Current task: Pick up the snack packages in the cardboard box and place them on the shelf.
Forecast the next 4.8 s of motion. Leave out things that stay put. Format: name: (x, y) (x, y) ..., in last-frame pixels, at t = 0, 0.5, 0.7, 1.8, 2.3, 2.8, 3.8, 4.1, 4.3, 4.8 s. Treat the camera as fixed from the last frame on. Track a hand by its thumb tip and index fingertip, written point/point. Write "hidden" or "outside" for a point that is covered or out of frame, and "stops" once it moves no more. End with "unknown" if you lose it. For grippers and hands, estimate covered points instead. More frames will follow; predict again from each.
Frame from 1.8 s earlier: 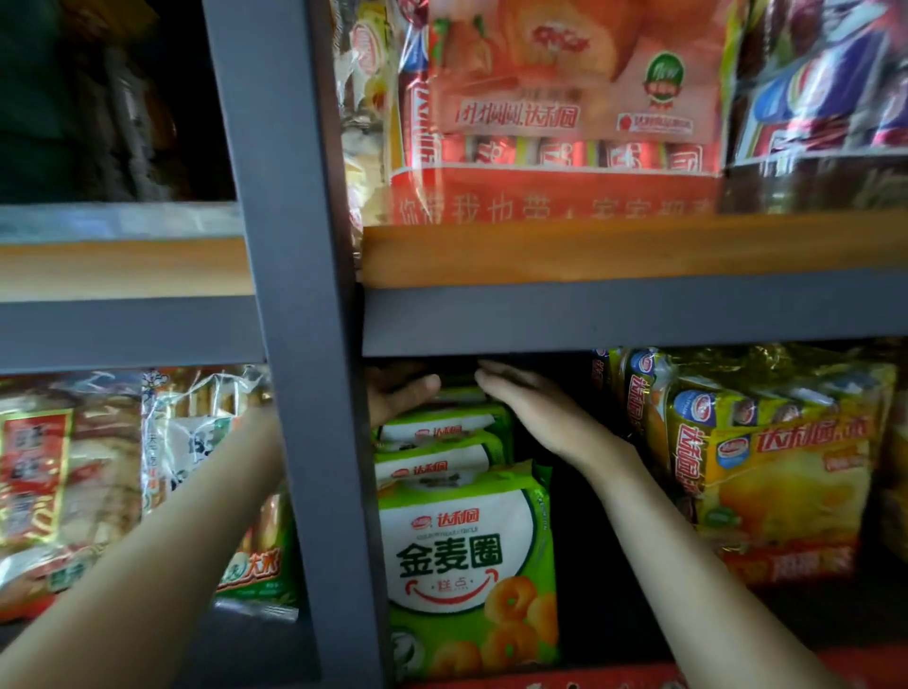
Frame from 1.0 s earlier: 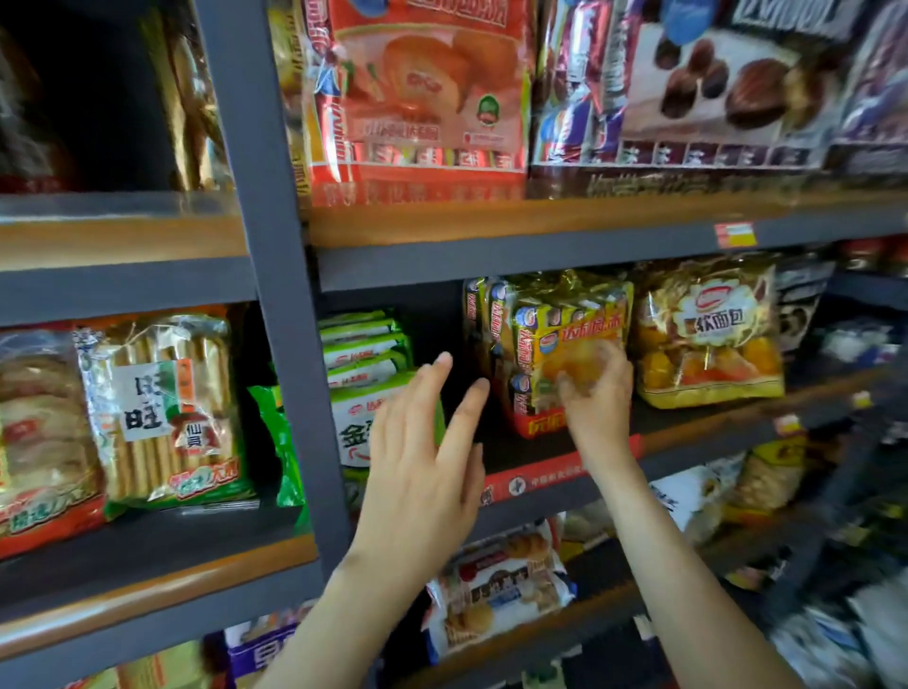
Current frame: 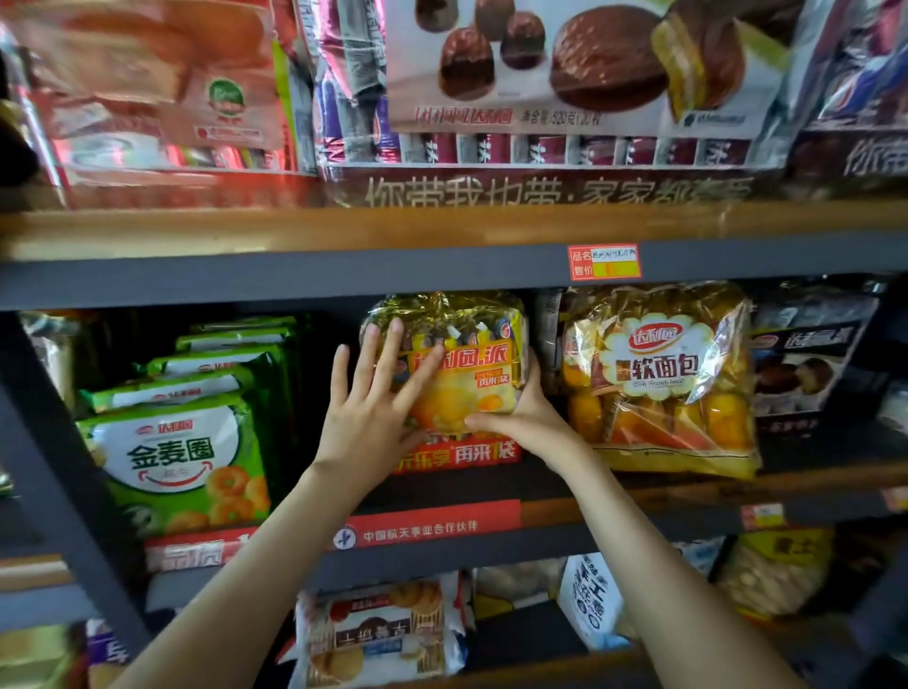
yellow egg pie pack: (451, 384) (407, 384) (376, 384) (363, 385) (359, 383) (352, 391) stops
yellow egg pie pack: (487, 335) (487, 335) (487, 335) (474, 342) (466, 343) (451, 327) (418, 309) (418, 309) (418, 309) hidden
yellow soft bread bag: (658, 376) (658, 376) (658, 376) (658, 376) (658, 376) (658, 376) (649, 371) (630, 370) (570, 374) (509, 366)
left hand: (422, 435)/(430, 339) (418, 451)/(408, 333) (392, 449)/(378, 329) (431, 442)/(431, 325) (426, 437)/(426, 324) (405, 446)/(399, 327) (544, 448)/(551, 366) (546, 450)/(547, 370) (526, 455)/(530, 377) (439, 462)/(420, 357)
right hand: (464, 419)/(522, 344) (417, 429)/(478, 347) (395, 431)/(450, 350) (462, 382)/(516, 326) (468, 389)/(488, 330) (452, 360)/(450, 329) (670, 379)/(747, 342) (657, 414)/(706, 371) (606, 420)/(646, 364) (532, 401)/(601, 322)

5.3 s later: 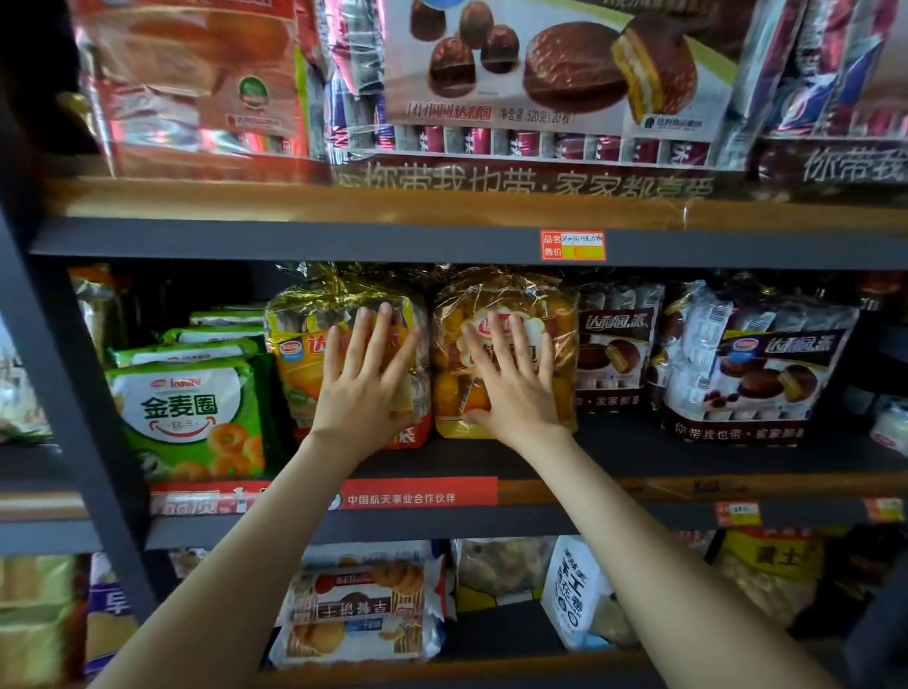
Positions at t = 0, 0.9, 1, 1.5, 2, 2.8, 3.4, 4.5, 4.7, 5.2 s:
yellow egg pie pack: (349, 364) (331, 355) stops
left hand: (411, 424)/(406, 325) outside outside unknown
right hand: (461, 412)/(474, 322) outside outside outside outside outside outside unknown

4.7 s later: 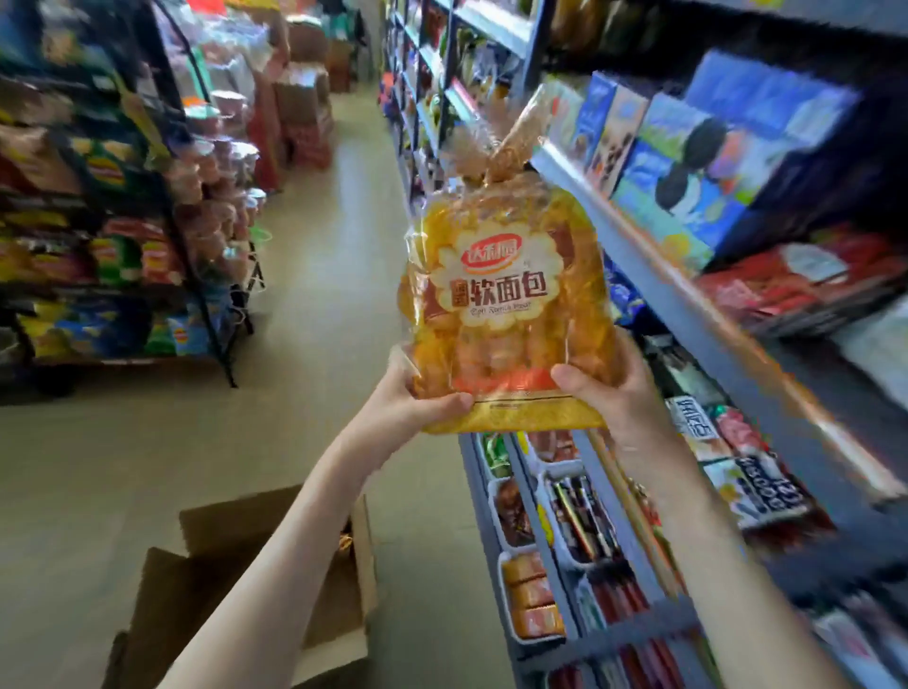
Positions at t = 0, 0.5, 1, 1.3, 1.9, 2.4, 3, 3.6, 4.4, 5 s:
yellow soft bread bag: (508, 301) outside outside outside hidden hidden hidden hidden hidden hidden
left hand: (479, 405)/(447, 349) (907, 517)/(785, 335) outside/(816, 398) outside unknown
right hand: (543, 380)/(563, 334) outside outside outside unknown

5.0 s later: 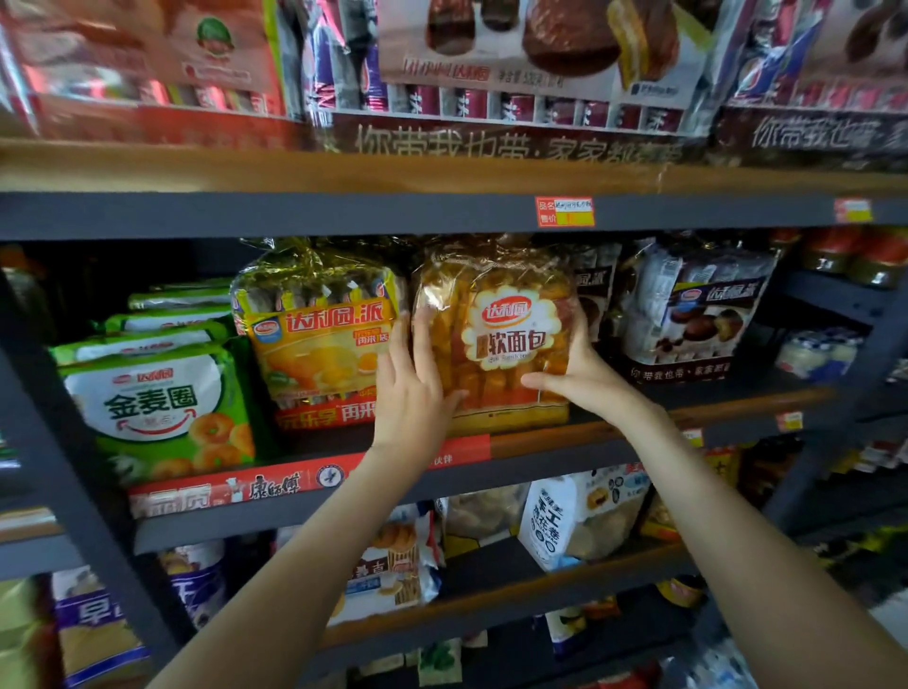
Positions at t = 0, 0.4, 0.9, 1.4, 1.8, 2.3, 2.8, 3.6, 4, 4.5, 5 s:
left hand: (465, 396)/(419, 314) (452, 400)/(468, 326) (414, 545)/(391, 495) outside outside unknown
right hand: (518, 375)/(572, 291) (510, 381)/(566, 292) (445, 524)/(441, 484) outside outside outside unknown

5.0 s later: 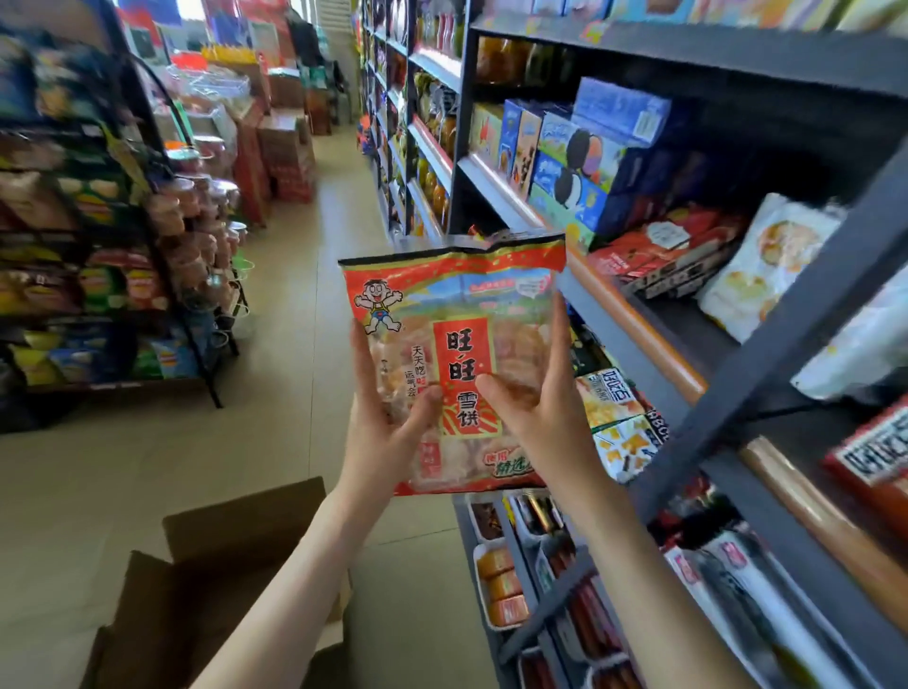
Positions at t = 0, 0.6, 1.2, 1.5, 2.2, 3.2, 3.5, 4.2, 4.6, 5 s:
red rice cracker bag: (457, 362) (906, 541) hidden hidden hidden hidden hidden hidden hidden hidden
left hand: (440, 387)/(359, 313) (770, 527)/(653, 347) unknown
right hand: (476, 377)/(555, 288) outside unknown

